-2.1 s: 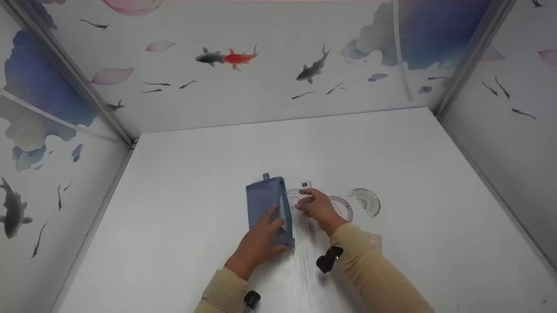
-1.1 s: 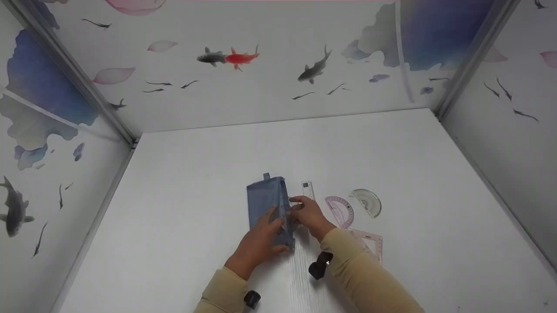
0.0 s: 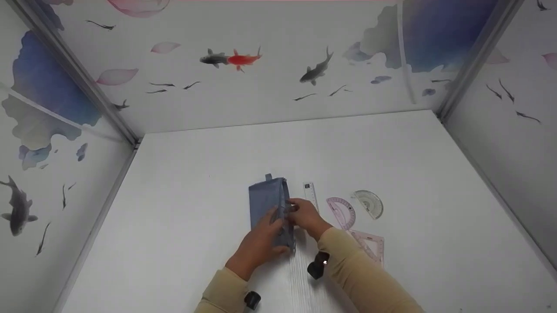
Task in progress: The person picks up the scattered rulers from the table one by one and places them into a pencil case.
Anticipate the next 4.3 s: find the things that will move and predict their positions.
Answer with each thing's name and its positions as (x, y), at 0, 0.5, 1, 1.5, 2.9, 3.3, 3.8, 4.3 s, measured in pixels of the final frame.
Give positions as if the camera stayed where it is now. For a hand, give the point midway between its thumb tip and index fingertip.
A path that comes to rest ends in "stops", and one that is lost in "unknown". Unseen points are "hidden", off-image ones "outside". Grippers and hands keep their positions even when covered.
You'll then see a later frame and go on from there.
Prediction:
right hand: (290, 209) (291, 210) (293, 207) (297, 204) (313, 199) (317, 198) (323, 201) (334, 209)

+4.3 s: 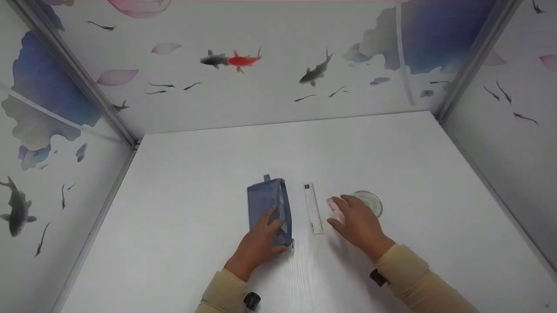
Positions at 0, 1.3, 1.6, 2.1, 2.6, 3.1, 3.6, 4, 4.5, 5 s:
right hand: (334, 210) (365, 223) (368, 226) (371, 234) (375, 240) (377, 245) stops

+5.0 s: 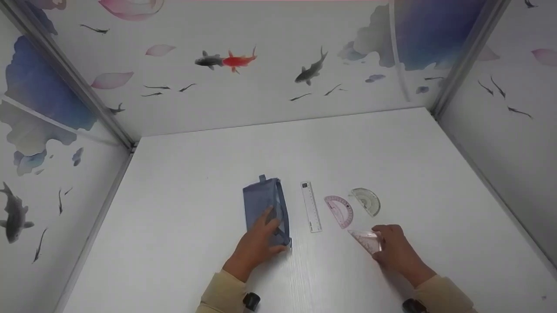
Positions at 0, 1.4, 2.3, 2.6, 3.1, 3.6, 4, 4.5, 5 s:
pink triangle ruler: (370, 242) (370, 241) (370, 240) (370, 239) (368, 238) (367, 236) (364, 231) (352, 221) (338, 212)
right hand: (377, 242) (380, 238) (377, 236) (377, 235) (377, 233) (374, 229) (371, 224) (357, 216) (345, 205)

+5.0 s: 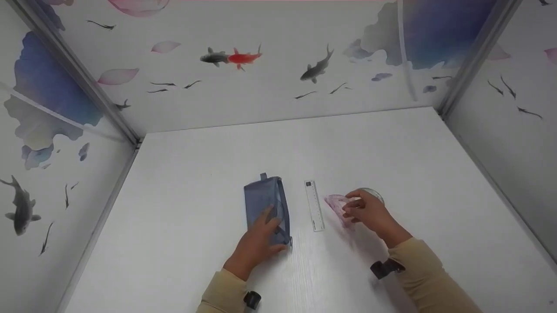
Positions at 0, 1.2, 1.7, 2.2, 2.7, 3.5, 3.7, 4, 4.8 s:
pink triangle ruler: (342, 211) (317, 201) (311, 201) (305, 203) (299, 206) (293, 210) (291, 210) (290, 209) hidden
right hand: (349, 204) (325, 197) (320, 195) (313, 197) (308, 199) (299, 203) (298, 204) (296, 205) (293, 205)

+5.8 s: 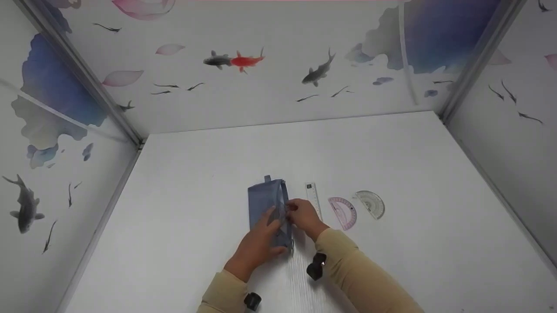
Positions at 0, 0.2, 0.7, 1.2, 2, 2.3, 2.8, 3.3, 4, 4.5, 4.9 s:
right hand: (290, 209) (290, 209) (290, 208) (293, 205) (309, 198) (316, 197) (329, 195) (340, 192) (356, 189) (365, 190) (371, 194)

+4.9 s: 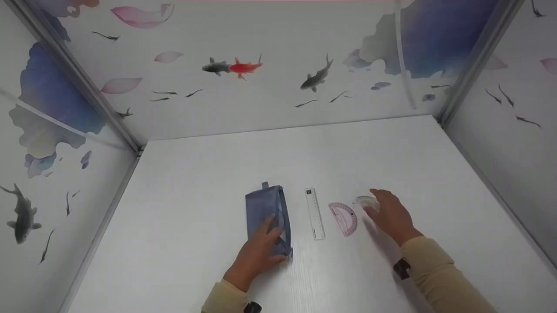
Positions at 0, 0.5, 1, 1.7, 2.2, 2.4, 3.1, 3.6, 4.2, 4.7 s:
right hand: (372, 199) (377, 203) (375, 206) (376, 206) (375, 206) (375, 206) (377, 207) (380, 206) stops

